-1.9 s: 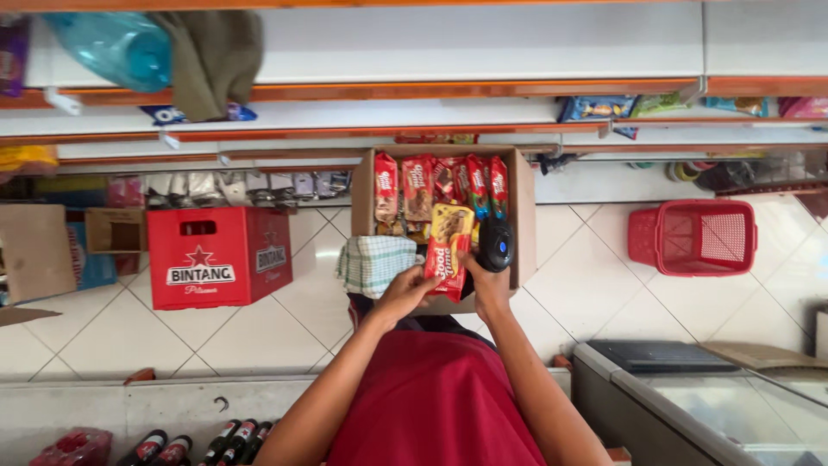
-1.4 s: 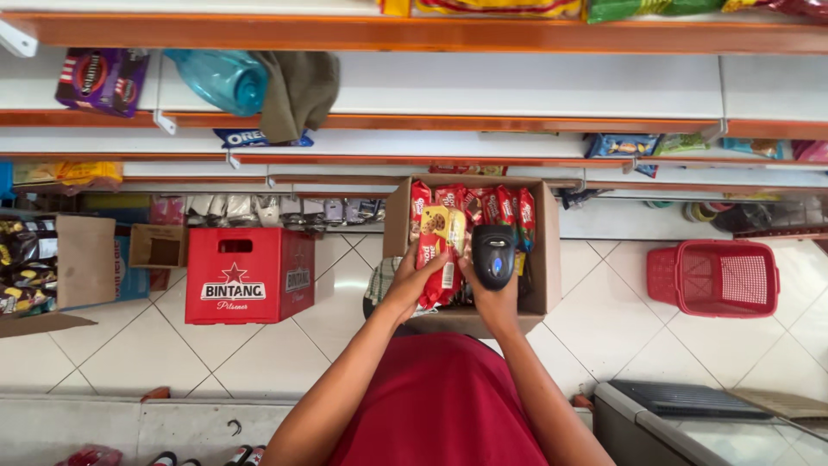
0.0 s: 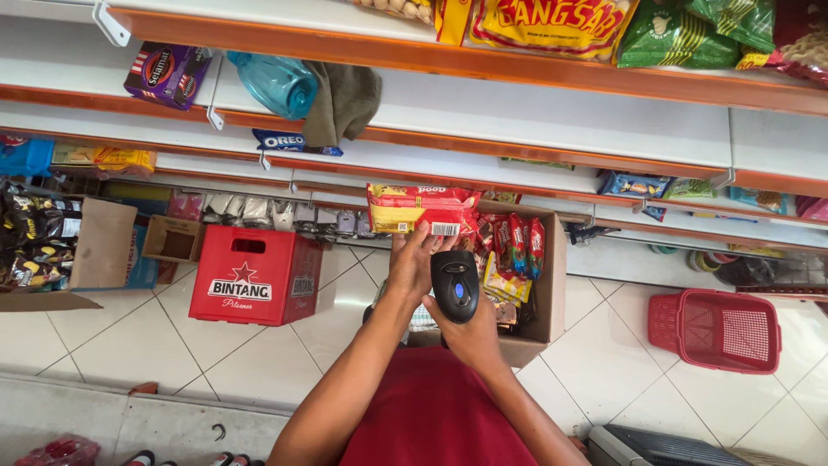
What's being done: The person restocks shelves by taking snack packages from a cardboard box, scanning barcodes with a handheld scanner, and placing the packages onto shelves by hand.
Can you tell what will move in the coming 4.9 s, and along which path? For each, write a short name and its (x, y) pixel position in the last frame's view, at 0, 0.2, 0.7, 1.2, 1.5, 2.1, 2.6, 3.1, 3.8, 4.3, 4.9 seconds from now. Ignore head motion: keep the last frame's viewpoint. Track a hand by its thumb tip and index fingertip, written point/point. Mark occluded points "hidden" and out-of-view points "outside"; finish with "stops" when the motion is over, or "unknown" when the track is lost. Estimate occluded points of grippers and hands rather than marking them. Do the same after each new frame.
black handheld barcode scanner: (455, 285) (457, 282) (506, 237) (480, 236) (518, 229) (538, 143) outside outside outside (458, 178) (523, 293)
red and yellow Good Time cookie pack: (422, 211) (417, 210) (456, 265) (434, 273) (420, 228) (391, 95) outside outside outside hidden hidden
left hand: (426, 227)/(412, 211) (423, 227)/(413, 210) (442, 285)/(457, 268) (414, 241)/(414, 212) (383, 205)/(373, 196) (320, 108)/(300, 104) outside outside outside (390, 169)/(391, 165) (455, 266)/(452, 254)
right hand: (425, 301)/(446, 287) (429, 299)/(443, 295) (481, 258)/(482, 234) (455, 267)/(464, 228) (506, 242)/(499, 221) (473, 150)/(503, 127) outside outside outside (418, 183)/(426, 166) (509, 287)/(503, 287)

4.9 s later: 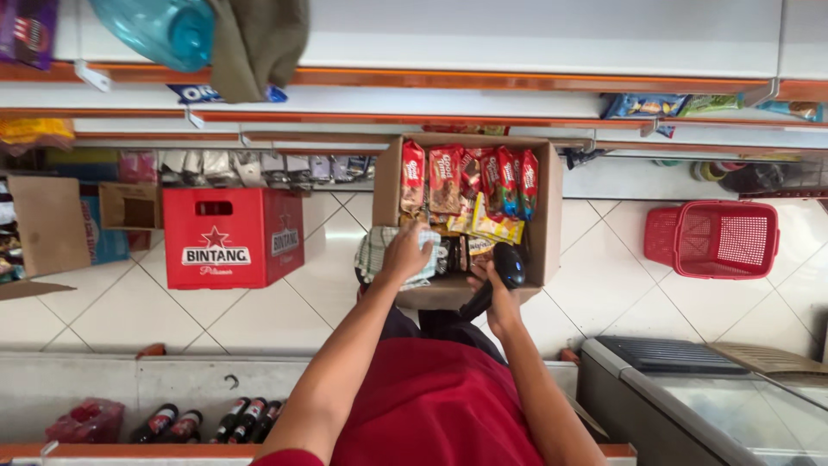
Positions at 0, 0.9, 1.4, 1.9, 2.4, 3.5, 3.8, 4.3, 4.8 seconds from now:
black handheld barcode scanner: (506, 268) (537, 263) (545, 254) (589, 250) (569, 260) (495, 292) (487, 280) (433, 204) (212, 145)
red rainbow Good Time cookie pack: (507, 180) (488, 173) (504, 233) (523, 254) (506, 271) (468, 215) (455, 207) (376, 231) (175, 111)
left hand: (430, 242)/(427, 228) (499, 201)/(488, 204) (484, 248)/(491, 251) (508, 272)/(500, 240) (525, 273)/(520, 255) (458, 243)/(456, 237) (440, 242)/(427, 218) (383, 330)/(368, 304) (107, 281)/(41, 157)
right hand: (489, 264)/(484, 260) (523, 262)/(513, 259) (531, 249)/(521, 247) (553, 266)/(562, 235) (535, 280)/(543, 257) (470, 324)/(471, 316) (458, 312)/(458, 301) (394, 240)/(414, 181) (126, 201)/(157, 82)

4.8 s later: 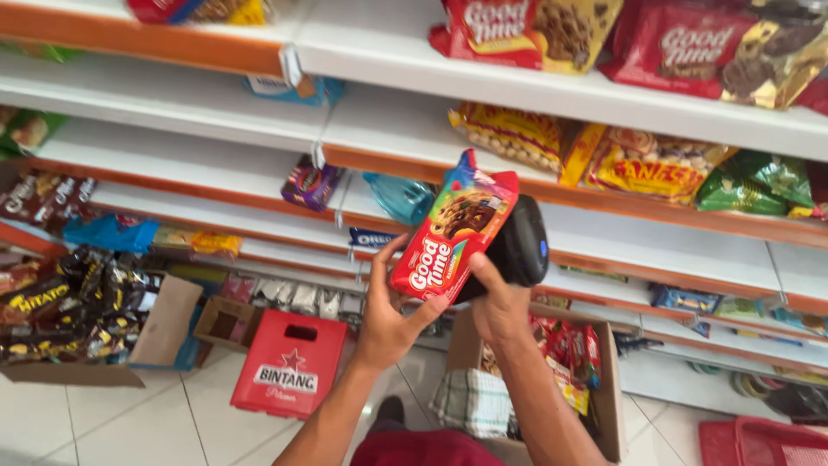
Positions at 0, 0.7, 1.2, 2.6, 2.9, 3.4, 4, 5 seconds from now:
black handheld barcode scanner: (521, 242) (415, 108) (402, 81) (473, 254) (528, 341) (615, 440) (629, 432) (622, 393)
red rainbow Good Time cookie pack: (455, 230) (360, 81) (381, 50) (381, 24) stops
red rainbow Good Time cookie pack: (590, 355) (590, 355) (590, 355) (590, 355) (590, 355) (590, 355) (598, 340) (585, 377)
left hand: (442, 300)/(404, 236) (267, 91)/(242, 67) (284, 64)/(269, 55) (423, 235)/(427, 229) (497, 320)/(498, 319) (562, 386)/(559, 383) (601, 366)/(587, 366) (591, 373)/(581, 357)
right hand: (470, 260)/(490, 213) (373, 129)/(393, 114) (369, 109)/(390, 64) (435, 260)/(445, 248) (502, 342)/(511, 330) (595, 425)/(594, 425) (613, 421)/(607, 418) (595, 393)/(599, 386)

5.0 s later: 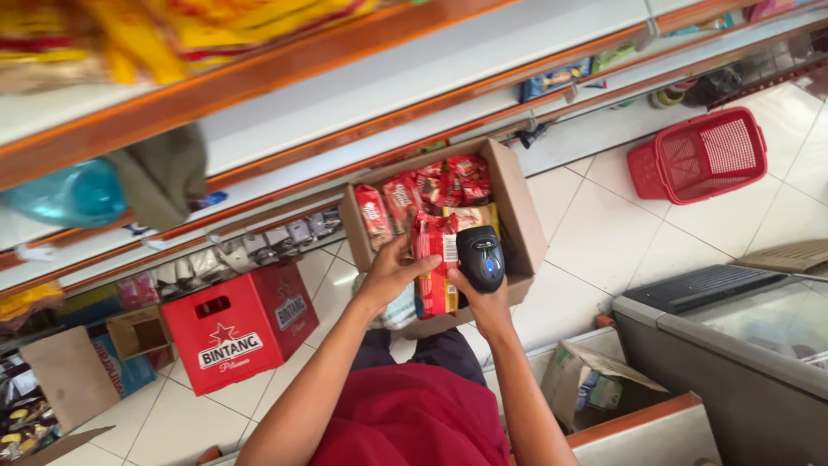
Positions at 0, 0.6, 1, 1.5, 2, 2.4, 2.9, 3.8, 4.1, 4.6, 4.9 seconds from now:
black handheld barcode scanner: (480, 259) (355, 303) (321, 330) (338, 337) (369, 280) (303, 267) (116, 268) outside outside outside outside
red rainbow Good Time cookie pack: (435, 264) (326, 260) (309, 254) (323, 258) (312, 291) (228, 278) (22, 306) outside outside outside outside
left hand: (436, 261)/(432, 238) (296, 279)/(297, 251) (276, 286)/(274, 253) (300, 296)/(283, 265) (319, 356)/(301, 351) (239, 384)/(177, 356) (10, 417)/outside outside outside outside outside
right hand: (451, 275)/(458, 260) (321, 316)/(349, 297) (290, 350)/(311, 331) (307, 362)/(319, 351) (351, 306)/(354, 259) (273, 311)/(275, 243) (54, 298)/(55, 214) outside outside outside outside

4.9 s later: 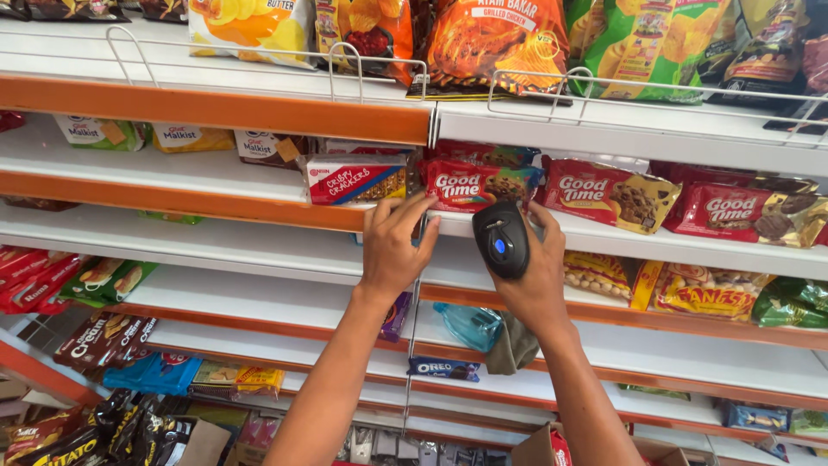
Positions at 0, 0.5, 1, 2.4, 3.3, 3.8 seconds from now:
black handheld barcode scanner: (501, 239) (551, 309) outside (651, 456) outside outside
red rainbow Good Time cookie pack: (479, 185) (480, 167) stops
red and tan Good Time coffee cookie pack: (567, 455) (567, 455) (567, 455) (600, 465) outside (581, 457)
left hand: (438, 220)/(433, 199) (479, 286)/(478, 271) outside outside/(607, 449) outside (611, 452)/(589, 443)
right hand: (488, 256)/(508, 213) (514, 315)/(526, 304) outside outside/(636, 459) outside outside

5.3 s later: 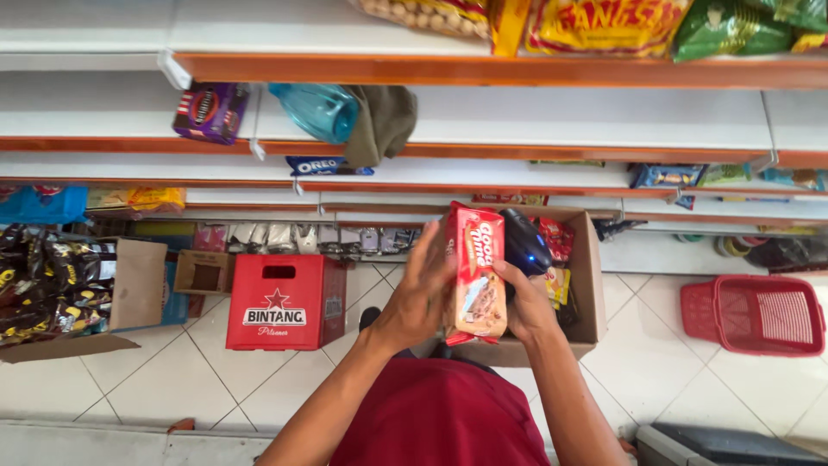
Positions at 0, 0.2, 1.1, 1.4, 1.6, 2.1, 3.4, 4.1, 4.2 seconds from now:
black handheld barcode scanner: (523, 242) (511, 230) (523, 181) (569, 180) (599, 181) (623, 224) outside (627, 197) (590, 186)
red and tan Good Time coffee cookie pack: (476, 273) (457, 263) (403, 148) (435, 149) (448, 142) (488, 168) (827, 210) (516, 169) (469, 163)
left hand: (451, 290)/(463, 265) (425, 270)/(411, 215) (338, 153)/(327, 130) (380, 154)/(362, 110) (383, 142)/(380, 119) (420, 159)/(422, 148) (763, 211)/(758, 168) (472, 200)/(428, 149) (421, 199)/(371, 147)
right hand: (497, 264)/(495, 242) (474, 260)/(484, 219) (468, 186)/(493, 172) (507, 176)/(534, 168) (526, 172)/(556, 166) (565, 196)/(583, 198) outside (573, 213)/(586, 185) (534, 204)/(544, 196)

